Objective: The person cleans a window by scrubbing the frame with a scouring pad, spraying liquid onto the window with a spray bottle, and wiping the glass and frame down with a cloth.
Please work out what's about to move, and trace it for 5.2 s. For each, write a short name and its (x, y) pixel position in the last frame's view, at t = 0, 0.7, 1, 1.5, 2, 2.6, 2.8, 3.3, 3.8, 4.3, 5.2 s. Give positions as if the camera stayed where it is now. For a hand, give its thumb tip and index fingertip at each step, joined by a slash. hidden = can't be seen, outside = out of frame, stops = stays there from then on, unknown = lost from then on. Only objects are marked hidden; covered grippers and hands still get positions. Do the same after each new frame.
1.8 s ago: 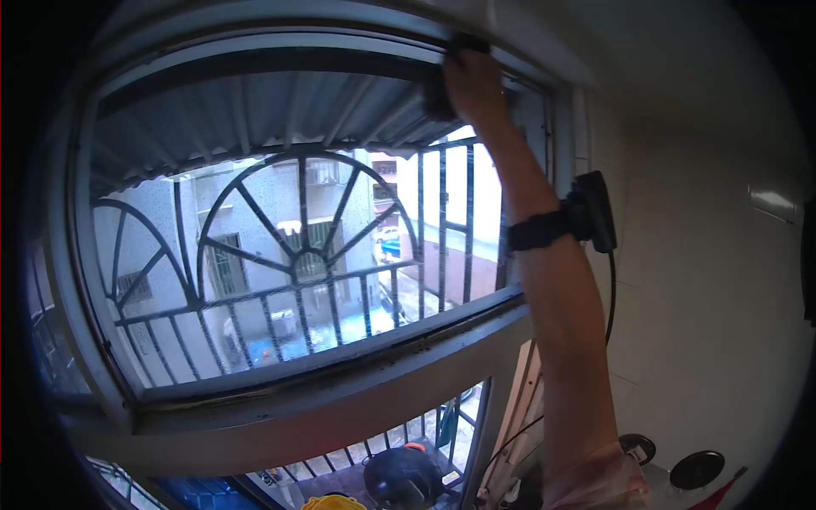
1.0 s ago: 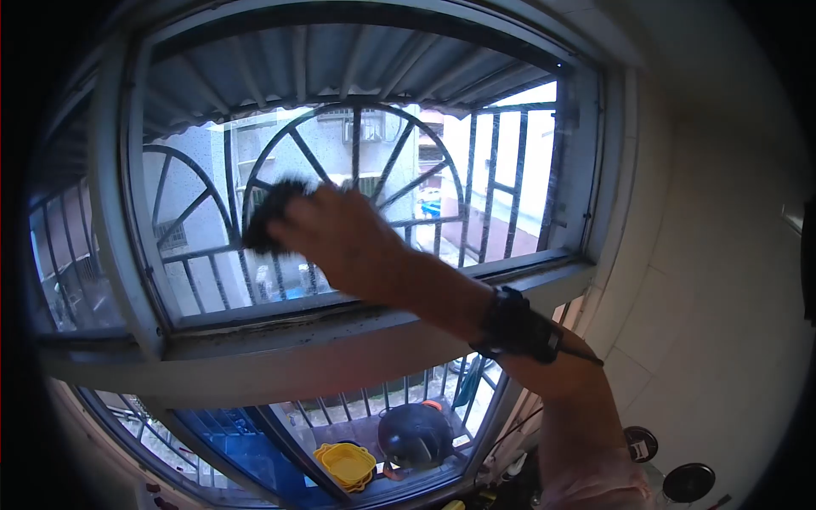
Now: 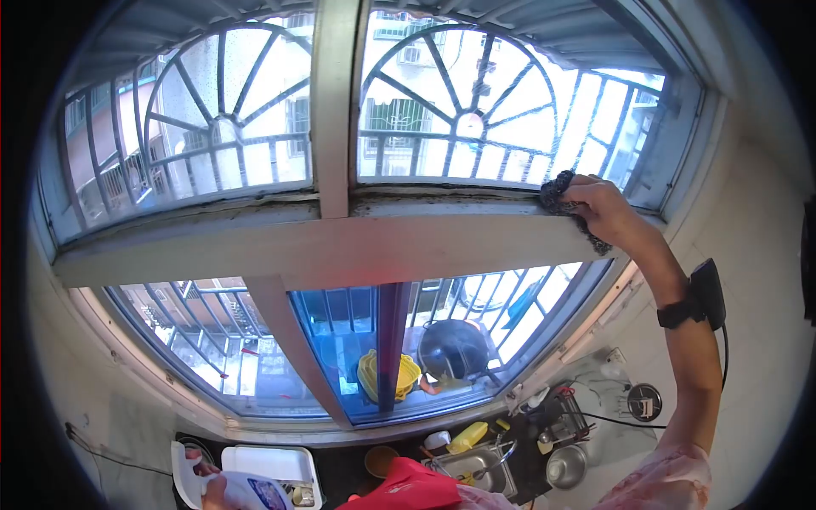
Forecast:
dark steel scouring pad: (560, 196) (482, 195) (563, 201) (602, 208) (630, 213) (635, 212) (641, 218) (370, 201) (368, 197) (366, 199) (150, 231)
white spray bottle: (242, 490) (240, 465) (234, 402) (297, 366) (309, 385) (325, 407) (329, 445) (281, 479) (267, 484) (278, 494) (208, 469)
left hand: (218, 482)/(189, 450) (209, 440)/(203, 426) (247, 404)/(239, 386) (302, 382)/(288, 360) (330, 380)/(312, 354) (328, 408)/(303, 378) (322, 437)/(293, 409) (282, 469)/(261, 445) (266, 473)/(241, 446) (278, 481)/(252, 448) (218, 463)/(201, 433)
right hand: (561, 211)/(555, 204) (491, 208)/(499, 206) (575, 213)/(573, 204) (614, 214)/(615, 207) (641, 213)/(638, 209) (642, 215)/(639, 210) (637, 209)/(639, 209) (393, 199)/(399, 195) (397, 198)/(393, 196) (397, 210)/(387, 202) (168, 234)/(168, 229)

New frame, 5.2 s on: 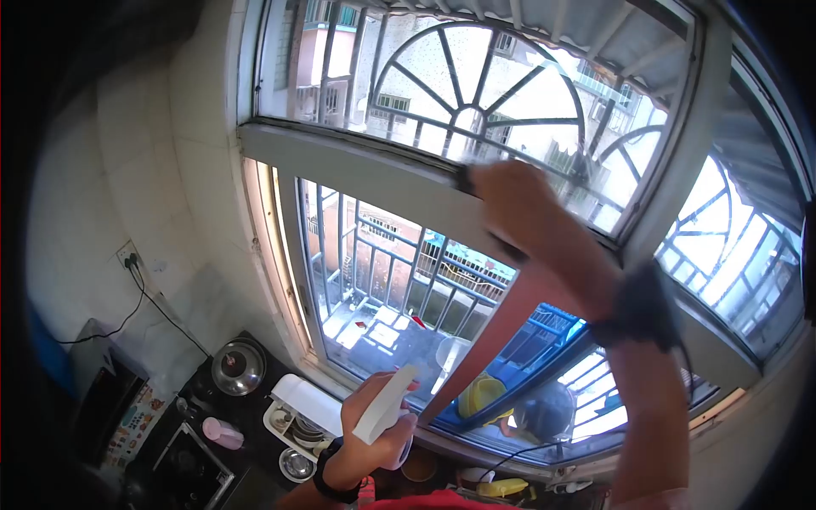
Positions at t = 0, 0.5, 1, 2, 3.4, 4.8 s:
dark steel scouring pad: (467, 181) (372, 149) (591, 380) (682, 298) (702, 339) (762, 365)
white spray bottle: (389, 418) (333, 398) (396, 370) (509, 430) (437, 454) hidden
left hand: (405, 416)/(411, 383) (348, 401)/(352, 365) (424, 381)/(446, 340) (528, 413)/(541, 387) (439, 435)/(441, 407) (545, 433)/(541, 405)
right hand: (491, 198)/(487, 193) (390, 160)/(394, 157) (593, 393)/(599, 382) (682, 303)/(680, 295) (689, 342)/(695, 340) (766, 366)/(767, 364)

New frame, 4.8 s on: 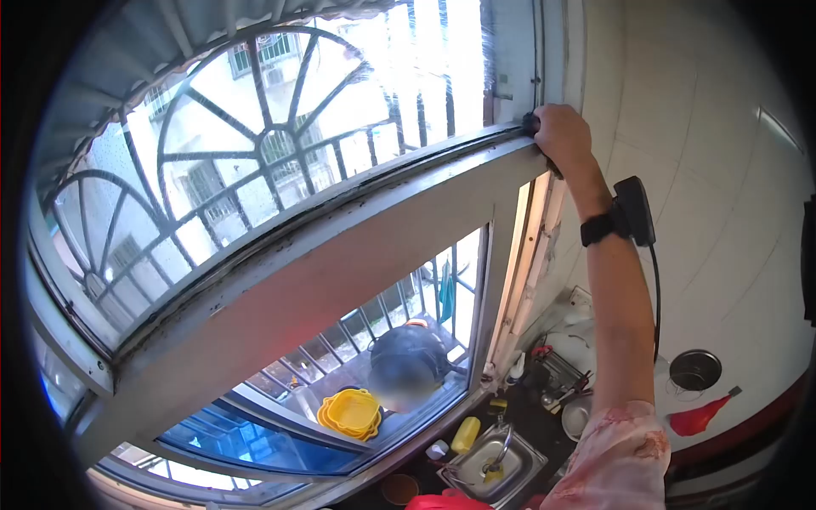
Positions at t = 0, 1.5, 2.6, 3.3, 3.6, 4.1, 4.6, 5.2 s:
dark steel scouring pad: (532, 126) (111, 387) (103, 388) (108, 355) (110, 351) (89, 320) (77, 301) (107, 344)
left hand: outside/(236, 509) outside outside outside outside outside outside outside
right hand: (539, 121)/(540, 118) (118, 393)/(120, 382) (95, 369)/(97, 370) (109, 345)/(107, 343) (120, 347)/(118, 349) (97, 326)/(95, 331) (87, 303)/(82, 310) (115, 349)/(112, 339)

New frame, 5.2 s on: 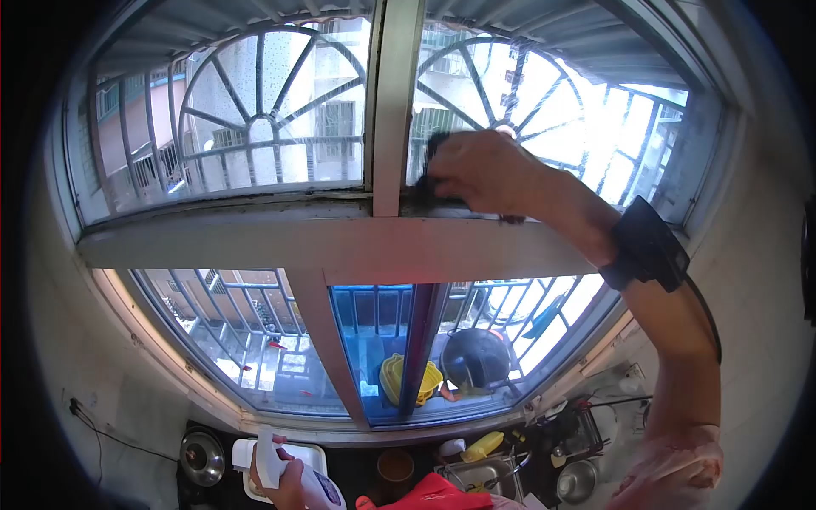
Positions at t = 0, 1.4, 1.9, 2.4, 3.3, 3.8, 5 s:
dark steel scouring pad: (431, 176) (450, 214) (562, 227) (629, 238) (610, 222) (295, 227) (238, 205)
white spray bottle: (300, 482) (252, 498) hidden hidden (346, 448) (239, 471) (203, 470)
left hand: (295, 466)/(272, 440) (258, 483)/(225, 457) unknown
right hand: (446, 186)/(444, 178) (432, 248)/(437, 239) unknown

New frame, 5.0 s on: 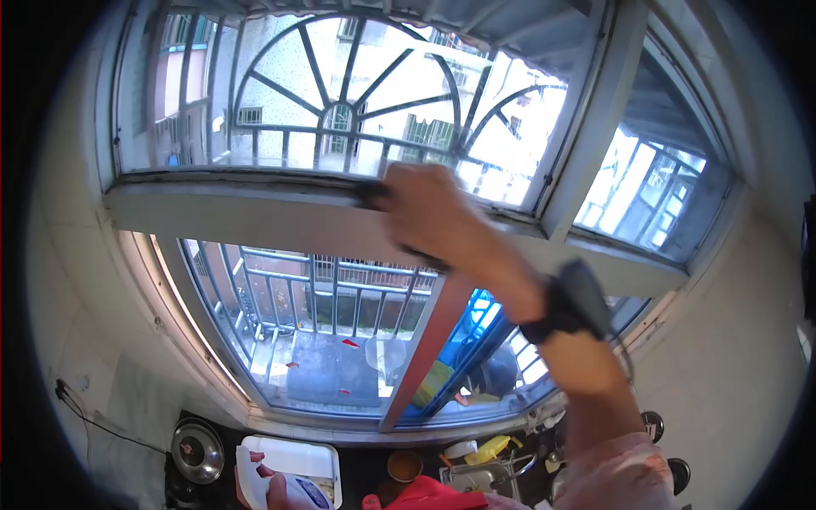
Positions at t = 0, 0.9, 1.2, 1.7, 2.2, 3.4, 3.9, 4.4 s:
dark steel scouring pad: (371, 195) (462, 134) (484, 210) (169, 177) hidden (492, 495) (441, 475) (441, 475)
white spray bottle: (287, 488) (270, 463) (277, 502) outside outside (389, 480) (366, 466) (373, 473)
brown cloth: hidden hidden hidden hidden hidden (410, 490) (410, 490) (428, 477)
left hand: (270, 477)/(248, 454) (288, 473)/(266, 458) (260, 487)/(231, 467) (242, 504)/(218, 489) outside (401, 466)/(393, 465) (380, 459)/(372, 457) (388, 473)/(377, 471)
right hand: (384, 206)/(392, 196) (486, 134)/(472, 122) (462, 214)/(462, 207) (140, 190)/(142, 179) (168, 201)/(172, 176) (494, 488)/(496, 481) (426, 498)/(424, 494) (433, 496)/(431, 493)

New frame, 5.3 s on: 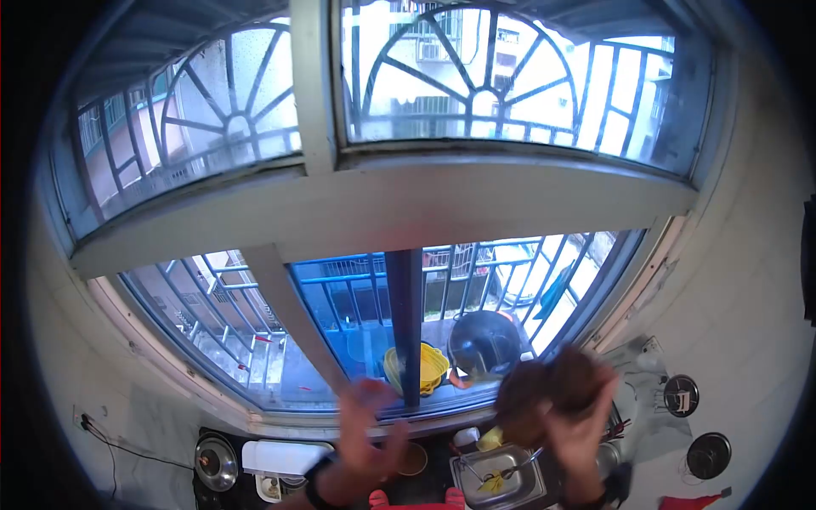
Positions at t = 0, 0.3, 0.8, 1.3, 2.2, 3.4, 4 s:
brown cloth: (546, 393) (412, 89) (612, 165) (685, 136) (650, 16) (706, 93) (684, 162)
left hand: (396, 420)/(391, 394) (238, 230)/(233, 209) (219, 179)/(222, 184) (227, 172)/(226, 178) (202, 214)/(195, 201) (230, 188)/(221, 180) (202, 211)/(193, 194)
right hand: (533, 410)/(591, 367) (351, 159)/(402, 122) (624, 166)/(633, 155) (692, 119)/(709, 133) (652, 16)/(652, 11) (698, 67)/(701, 65) (685, 154)/(686, 165)

